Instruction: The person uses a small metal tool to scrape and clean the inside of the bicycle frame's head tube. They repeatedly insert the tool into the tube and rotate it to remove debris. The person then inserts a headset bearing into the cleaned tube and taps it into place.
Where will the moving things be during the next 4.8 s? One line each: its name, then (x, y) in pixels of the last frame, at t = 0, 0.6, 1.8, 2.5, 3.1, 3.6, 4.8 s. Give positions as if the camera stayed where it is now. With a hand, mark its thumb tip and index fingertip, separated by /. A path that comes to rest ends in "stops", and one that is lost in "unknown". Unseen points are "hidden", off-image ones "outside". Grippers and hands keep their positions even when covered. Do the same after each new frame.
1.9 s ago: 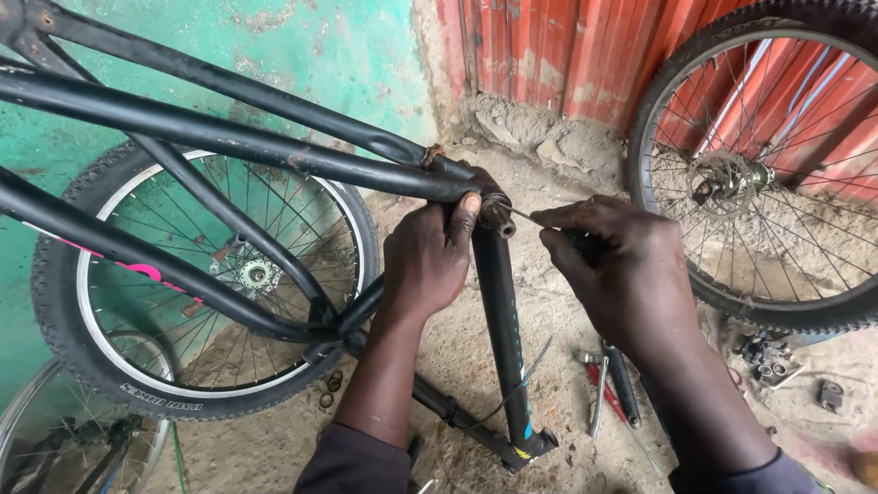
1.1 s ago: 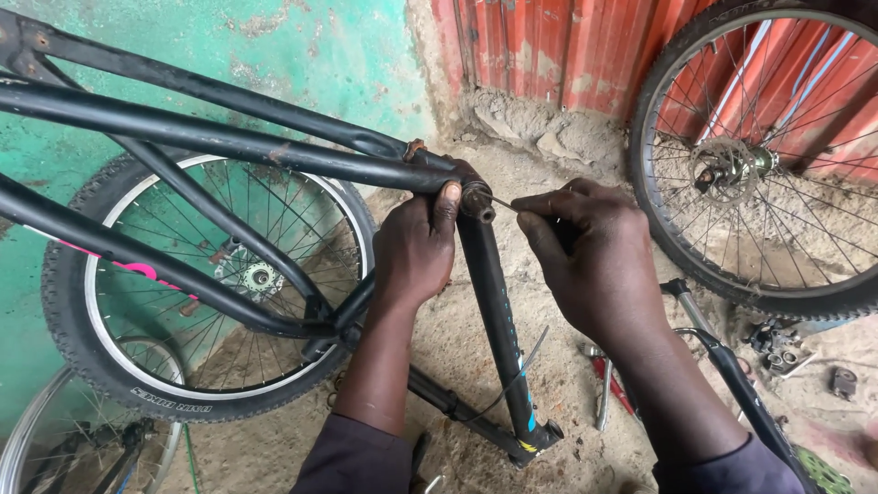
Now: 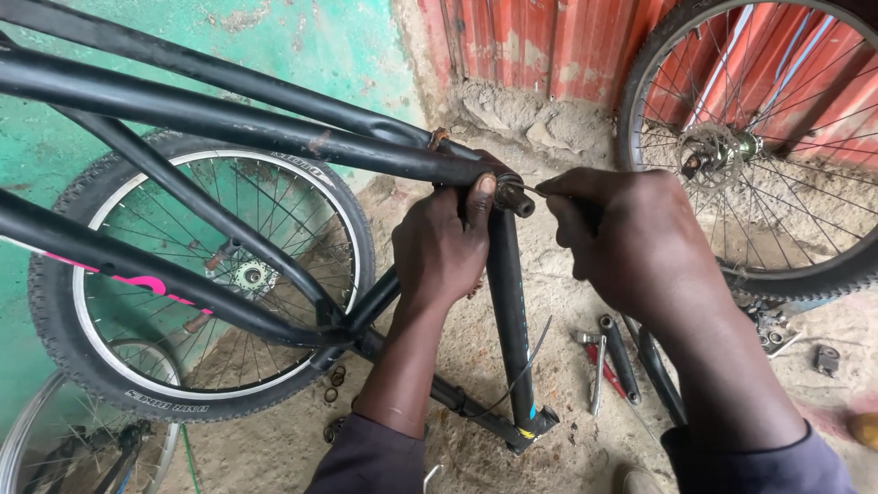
black bicycle frame: (318, 144) (346, 144) (337, 154) (334, 145) (343, 139) (359, 144) (304, 158)
thin metal pick tool: (549, 196) (568, 207) hidden (597, 174) (577, 182) hidden hidden
left hand: (487, 181)/(476, 226) (519, 199)/(507, 224) (488, 186)/(483, 204) (496, 180)/(479, 219) (509, 177)/(491, 209) (509, 182)/(487, 216) (482, 190)/(468, 231)
right hand: (564, 214)/(552, 210) (593, 215)/(576, 203) (572, 220)/(556, 212) (714, 122)/(701, 134) (721, 136)/(666, 209) (547, 226)/(530, 284) (471, 322)/(537, 333)

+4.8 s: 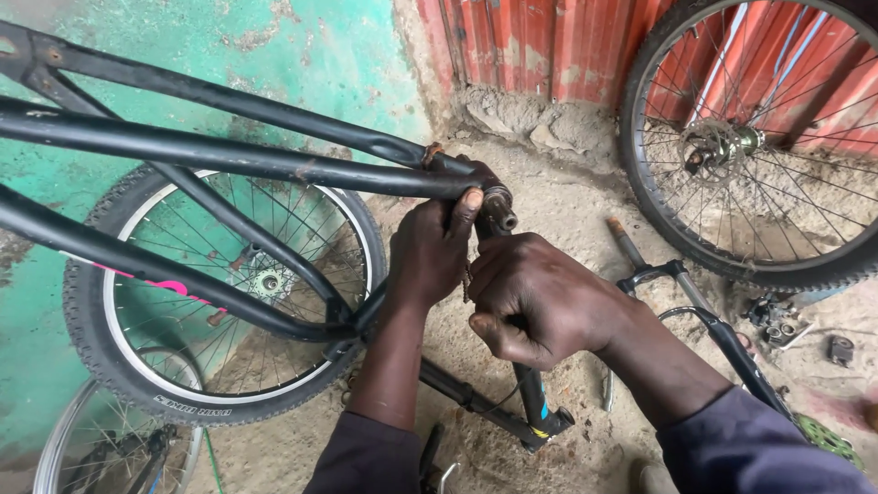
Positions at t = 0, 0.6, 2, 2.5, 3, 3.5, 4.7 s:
black bicycle frame: (305, 170) (303, 172) (317, 154) (329, 158) (346, 163) (361, 161) (354, 159)
thin metal pick tool: hidden (541, 218) (589, 175) (539, 195) (534, 197) hidden (549, 204)
left hand: (477, 194)/(467, 234) (468, 195)/(464, 239) (495, 193)/(479, 230) (498, 197)/(491, 221) (508, 199)/(496, 226) (516, 206)/(500, 232) (500, 202)/(494, 221)
right hand: (468, 321)/(535, 330) (674, 180)/(644, 254) (642, 140)/(604, 160) (630, 129)/(594, 178) (631, 106)/(612, 164) (583, 124)/(549, 168) (663, 175)/(639, 209)

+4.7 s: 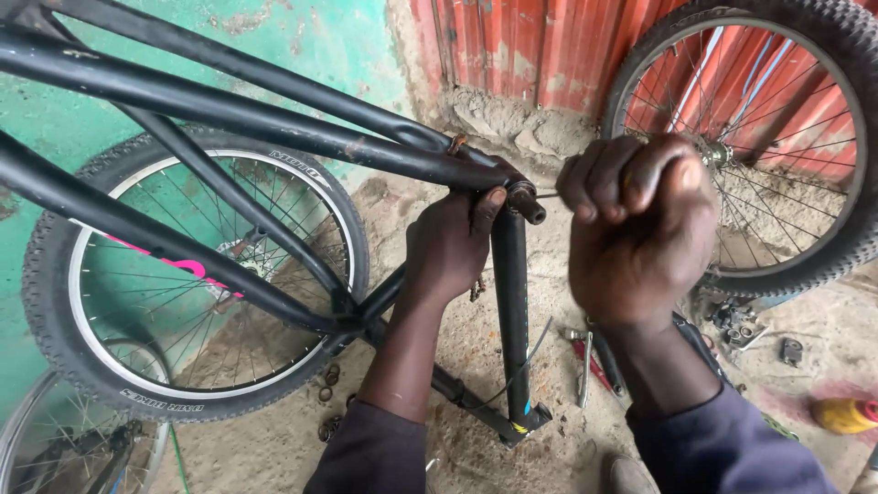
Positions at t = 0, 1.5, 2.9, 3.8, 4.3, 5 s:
black bicycle frame: (351, 145) (366, 139) (278, 158) (291, 148) (304, 149) (290, 144)
thin metal pick tool: (556, 193) hidden (499, 234) (467, 210) (468, 201) (491, 212)
left hand: (497, 194)/(487, 215) (485, 218)/(475, 226) (429, 189)/(426, 211) (449, 181)/(441, 209) (452, 181)/(440, 210) (440, 178)/(431, 204)
right hand: (668, 169)/(644, 200) (491, 208)/(494, 234) (513, 245)/(504, 238) (464, 257)/(463, 217) (460, 239)/(465, 206) (479, 241)/(471, 224)

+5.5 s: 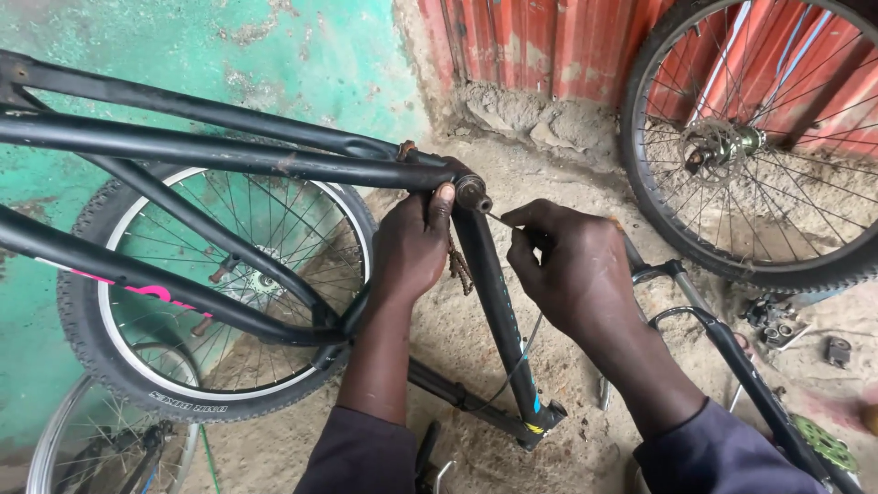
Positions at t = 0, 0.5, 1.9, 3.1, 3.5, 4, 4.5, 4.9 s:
black bicycle frame: (285, 162) (288, 163) (287, 166) (294, 153) (271, 52) (104, 83) (252, 164) (296, 169)
thin metal pick tool: (516, 228) (525, 231) (494, 226) (564, 205) hidden hidden hidden hidden
black crank arm: (632, 352) (632, 352) (632, 352) (632, 352) (602, 312) (587, 293) (589, 208) (526, 263)
left hand: (445, 191)/(446, 208) (445, 189)/(447, 213) (446, 193)/(449, 218) (462, 186)/(456, 213) (379, 74)/(369, 112) (307, 109)/(323, 185) (402, 190)/(400, 220) (420, 197)/(413, 223)
right hand: (519, 235)/(510, 228) (519, 235)/(508, 227) (506, 235)/(489, 237) (562, 223)/(565, 235) (518, 241)/(516, 254) (591, 314)/(608, 312) (541, 234)/(553, 226) (533, 239)/(494, 249)

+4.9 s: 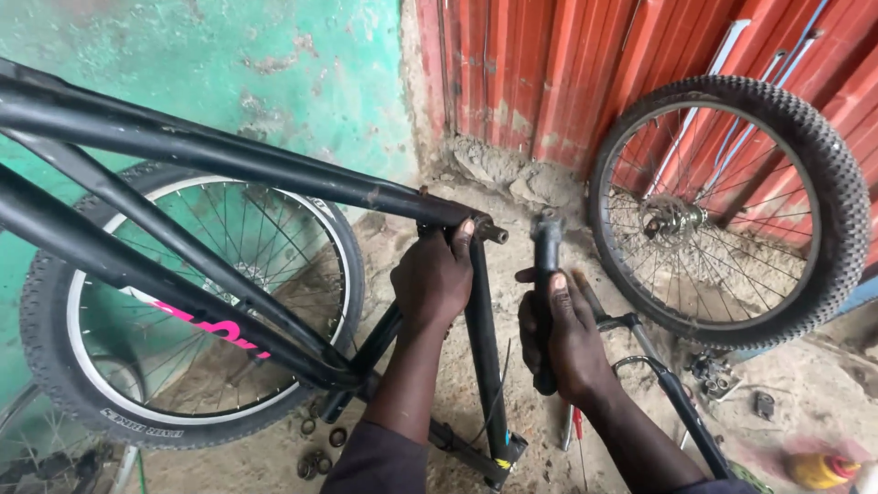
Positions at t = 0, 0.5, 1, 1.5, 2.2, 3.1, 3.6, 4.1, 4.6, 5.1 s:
black bicycle frame: (357, 189) (373, 190) (376, 196) (368, 204) (376, 208) (365, 204) (367, 201) (368, 198) (355, 196) (372, 201)
black crank arm: (546, 295) (505, 303) (520, 299) (514, 291) (500, 322) (525, 304) (531, 297) (561, 287) (566, 288) (500, 314)
left hand: (465, 228)/(448, 250) (470, 231)/(450, 249) (479, 237)/(461, 253) (473, 235)/(457, 252) (489, 245)/(477, 255) (490, 243)/(477, 262) (492, 244)/(476, 258) (494, 239)/(482, 248) (491, 239)/(478, 262) (494, 242)/(472, 262)
right hand: (566, 274)/(526, 279) (511, 285)/(489, 285) (501, 290)/(516, 283) (503, 284)/(507, 284) (504, 287)/(488, 307) (504, 313)/(523, 302) (517, 304)/(550, 278) (531, 292)/(556, 271) (533, 300)/(552, 283) (511, 287)/(473, 301)

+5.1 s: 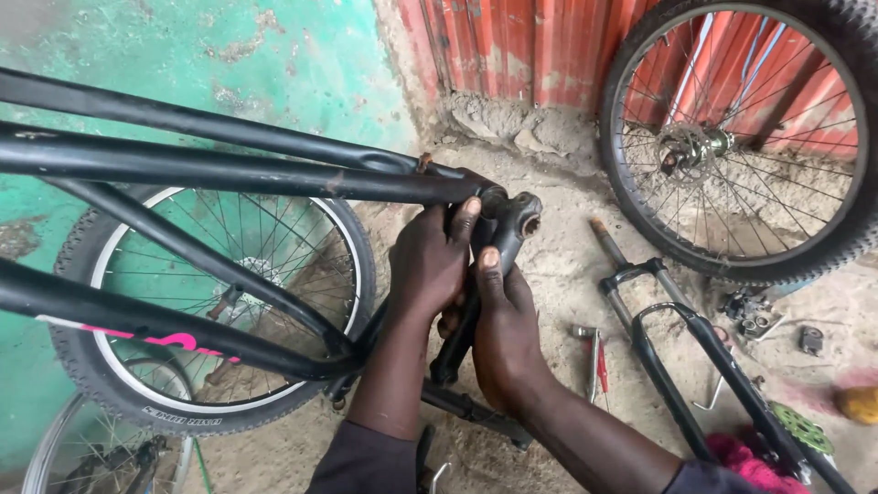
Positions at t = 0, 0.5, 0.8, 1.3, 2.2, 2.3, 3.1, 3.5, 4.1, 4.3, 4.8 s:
black bicycle frame: (335, 182) (331, 178) (322, 188) (339, 186) (348, 186) (345, 189) (351, 182) (374, 174) (373, 191) (388, 182) (417, 183)
black crank arm: (484, 285) (516, 252) (549, 241) (506, 269) (499, 272) (487, 284) (551, 240) (506, 274) (570, 231) (582, 227) (598, 190)
left hand: (472, 207)/(457, 231) (464, 202)/(451, 218) (465, 208)/(455, 221) (460, 210)/(449, 227) (447, 221)/(437, 208) (453, 230)/(460, 220) (447, 225)/(435, 211) (460, 223)/(445, 207) (458, 230)/(444, 217) (470, 227)/(458, 214) (487, 227)/(471, 212)
right hand: (496, 254)/(460, 274) (494, 260)/(528, 235) (538, 266)/(553, 224) (491, 296)/(498, 286) (494, 291)/(491, 314) (460, 315)/(452, 331) (547, 264)/(557, 239) (485, 282)/(486, 282) (586, 226)/(578, 224) (621, 205)/(603, 214) (629, 150)/(627, 158)

